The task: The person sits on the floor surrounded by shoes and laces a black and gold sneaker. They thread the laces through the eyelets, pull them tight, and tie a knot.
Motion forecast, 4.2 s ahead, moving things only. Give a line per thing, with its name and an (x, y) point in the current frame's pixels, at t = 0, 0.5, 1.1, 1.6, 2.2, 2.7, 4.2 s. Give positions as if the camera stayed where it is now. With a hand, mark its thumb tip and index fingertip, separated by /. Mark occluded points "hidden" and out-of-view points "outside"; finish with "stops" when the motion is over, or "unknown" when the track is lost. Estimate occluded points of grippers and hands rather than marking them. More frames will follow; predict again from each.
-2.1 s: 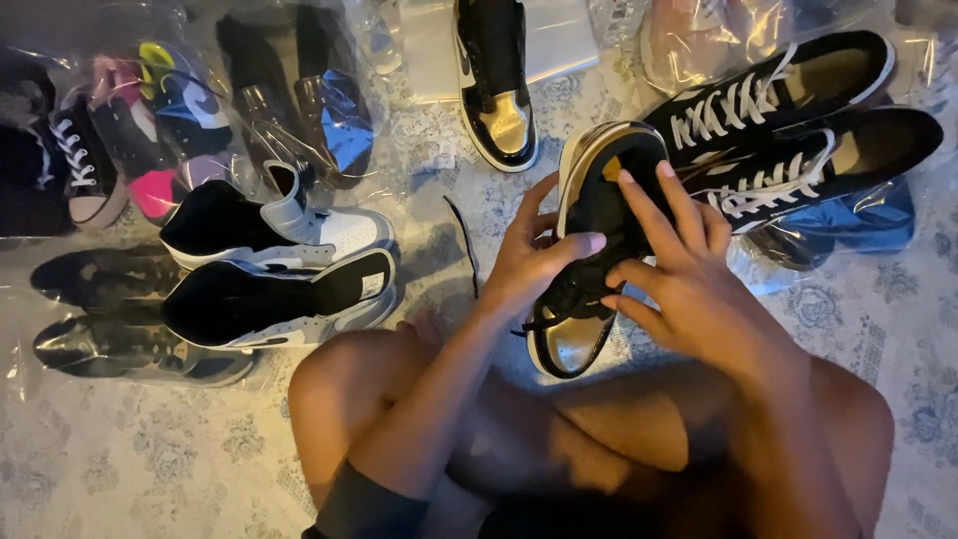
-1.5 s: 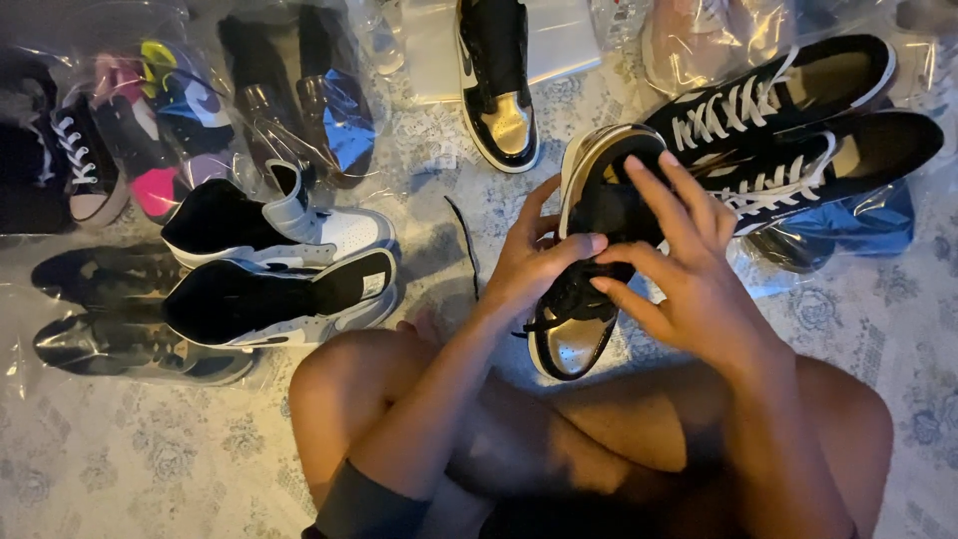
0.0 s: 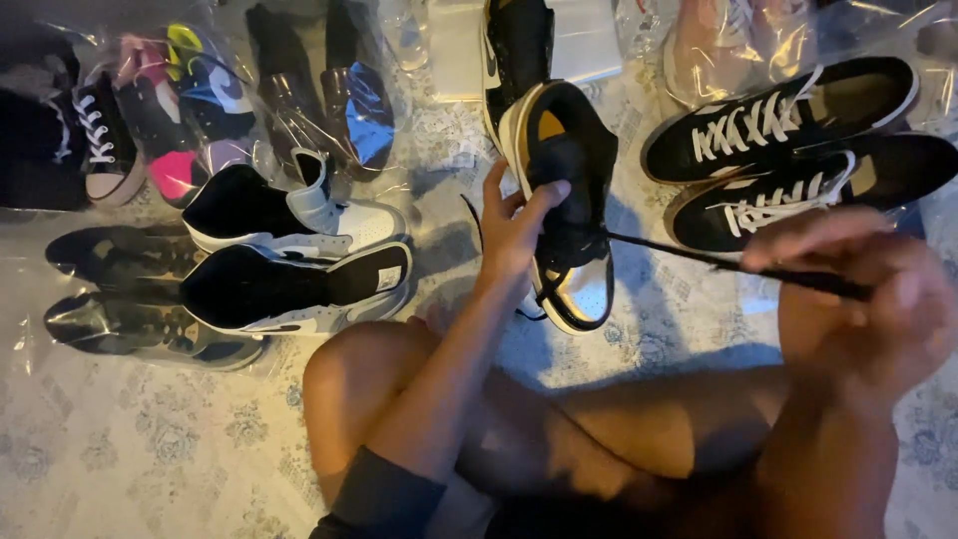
black and gold sneaker: (566, 207) (586, 205) (596, 185) (594, 197) (551, 171) (565, 200) (601, 239)
black shoelace: (666, 249) (560, 302) (578, 285) (596, 294) (635, 271) (676, 284) (673, 268)
left hand: (560, 190)/(502, 161) (567, 192)/(524, 158) (593, 213)/(518, 140) (590, 218)/(511, 140) (545, 188)/(459, 123) (542, 203)/(527, 120) (597, 213)/(579, 172)
right hand: (890, 276)/(835, 305) (459, 492)/(477, 477) (605, 275)/(660, 244) (653, 275)/(647, 271) (760, 356)/(745, 328) (826, 345)/(817, 331) (768, 207)/(757, 217)

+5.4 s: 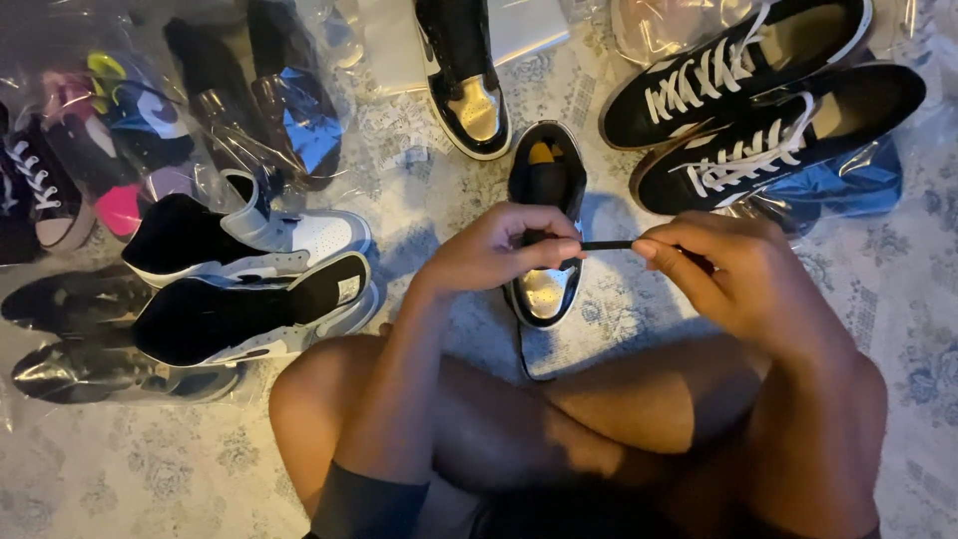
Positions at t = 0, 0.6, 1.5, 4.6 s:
black shoelace: (602, 246) (578, 271) (494, 271) (623, 270)
left hand: (576, 251)/(581, 259) (472, 282)/(482, 302) (476, 287)/(495, 245) (543, 304)/(547, 292)
right hand: (646, 251)/(643, 250) (682, 264)/(688, 285) (711, 257)/(709, 255) (938, 188)/(917, 150)

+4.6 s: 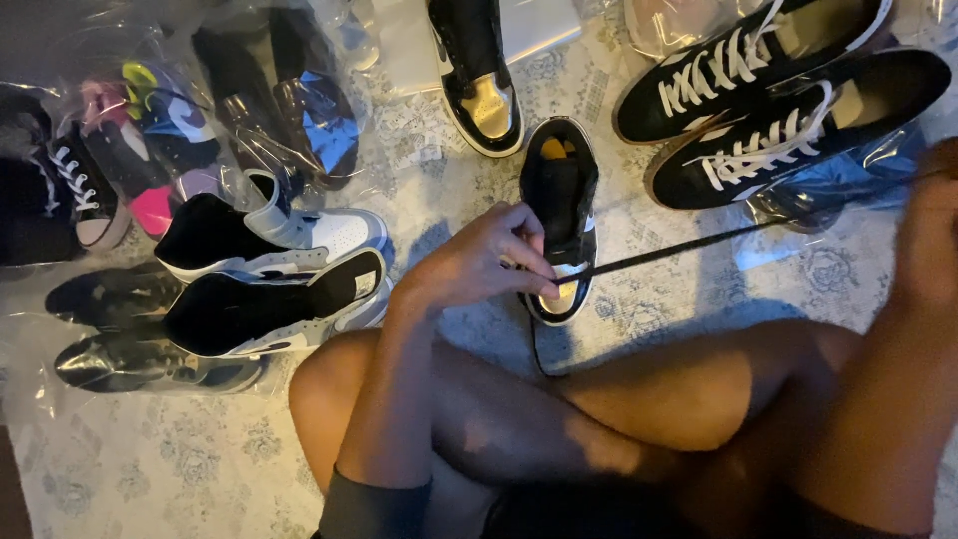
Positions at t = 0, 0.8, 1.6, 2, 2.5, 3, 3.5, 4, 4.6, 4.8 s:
black shoelace: (636, 260) (562, 252) (620, 297) (604, 308) (590, 287) (598, 293) (581, 259) (579, 251) stops
left hand: (555, 293)/(559, 282) (561, 234)/(564, 248) (581, 359)/(579, 371) (553, 385)/(554, 398) (528, 368)/(538, 378) (527, 369)/(550, 373) (567, 219)/(573, 218) (571, 221)/(574, 213) (570, 229)/(574, 235) (561, 231)/(563, 245)
right hand: outside/(945, 134) (635, 235)/(602, 282) (691, 174)/(689, 179) (679, 174)/(671, 174) (658, 181)/(654, 170) (646, 204)/(647, 192) (600, 220)/(606, 211) (597, 217)/(600, 211) (580, 220)/(594, 210) (578, 218)/(588, 208)

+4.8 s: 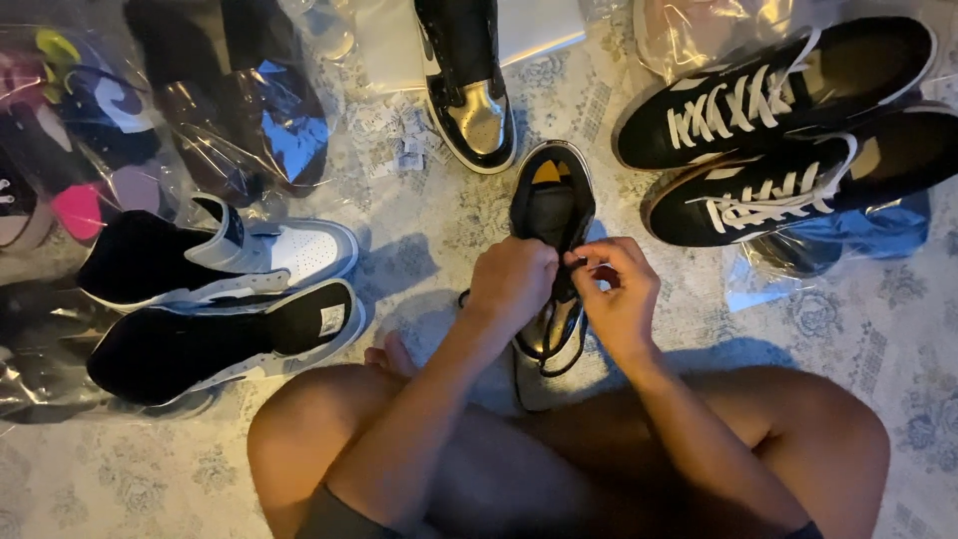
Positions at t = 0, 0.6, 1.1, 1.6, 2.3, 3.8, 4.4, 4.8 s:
black shoelace: (561, 296) (533, 273) (501, 255) (524, 269) (520, 270) (572, 279) (581, 274) (579, 272)
left hand: (548, 268)/(549, 283) (466, 249)/(472, 261) (373, 250)/(388, 252) (408, 264)/(408, 255) (415, 271)/(418, 263) (502, 214)/(493, 214) (547, 259)/(541, 243) (526, 253)/(525, 245)
right hand: (568, 259)/(580, 251) (579, 259)/(572, 249) (582, 257)/(574, 250) (594, 282)/(598, 249) (557, 304)/(564, 289) (637, 290)/(636, 313) (633, 278)/(645, 302) (617, 260)/(639, 282)

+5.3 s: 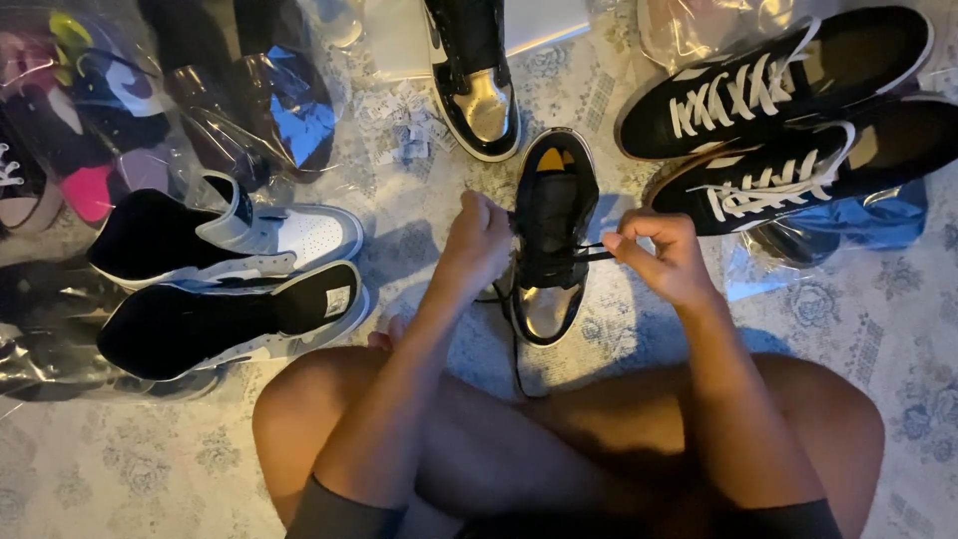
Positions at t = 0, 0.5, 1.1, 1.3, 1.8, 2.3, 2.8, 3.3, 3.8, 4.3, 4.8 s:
black shoelace: (569, 256) (575, 257) (571, 259) (561, 260) (549, 261) (539, 260) (553, 268) (556, 269) (552, 266) (558, 264) (567, 265)
left hand: (500, 216)/(488, 203) (554, 239)/(556, 222) (552, 241)/(546, 231) (539, 245)/(529, 251) (518, 273)/(499, 279) (487, 253)/(478, 261) (544, 263)/(530, 248) (544, 250)/(532, 254) (520, 248)/(507, 253) (544, 257)/(528, 253) (562, 252)/(555, 248)
right hand: (605, 238)/(622, 263) (599, 239)/(615, 264) (593, 241)/(607, 266) (593, 240)/(608, 262) (586, 239)/(602, 261) (577, 255)/(576, 245) (580, 268)/(581, 255) (582, 262)/(594, 257) (592, 261)/(592, 250) stops

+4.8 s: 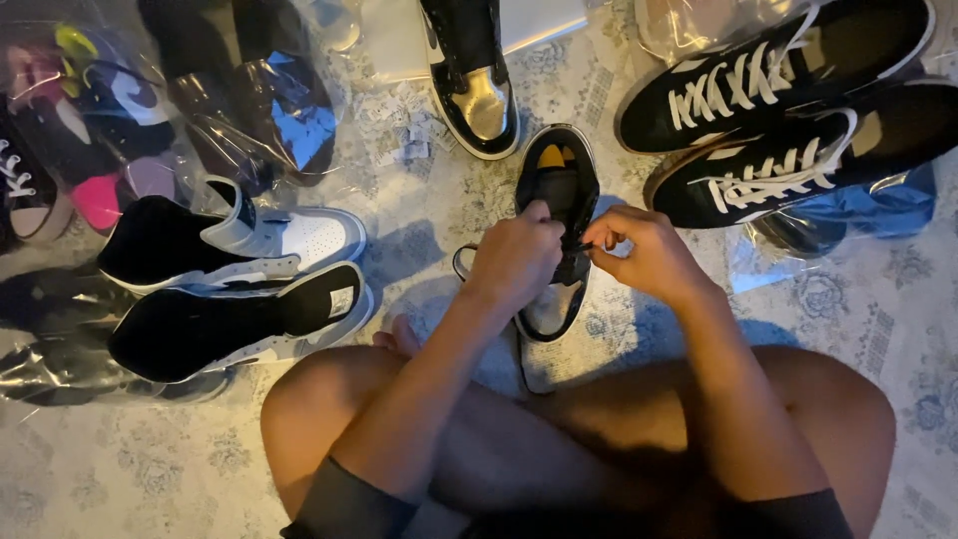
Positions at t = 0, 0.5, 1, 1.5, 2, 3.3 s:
black shoelace: (566, 260) (567, 255) (559, 258) (549, 260) (542, 259) (597, 276)
left hand: (560, 247)/(554, 243) (561, 238)/(551, 235) (539, 246)/(539, 229) (533, 239)/(523, 236) (526, 228)/(518, 236) (524, 264)/(513, 271)
right hand: (590, 249)/(589, 240) (590, 255)/(578, 204) (585, 255)/(576, 210) (578, 254)/(572, 207) (564, 245)/(574, 209) (666, 284)/(715, 316)

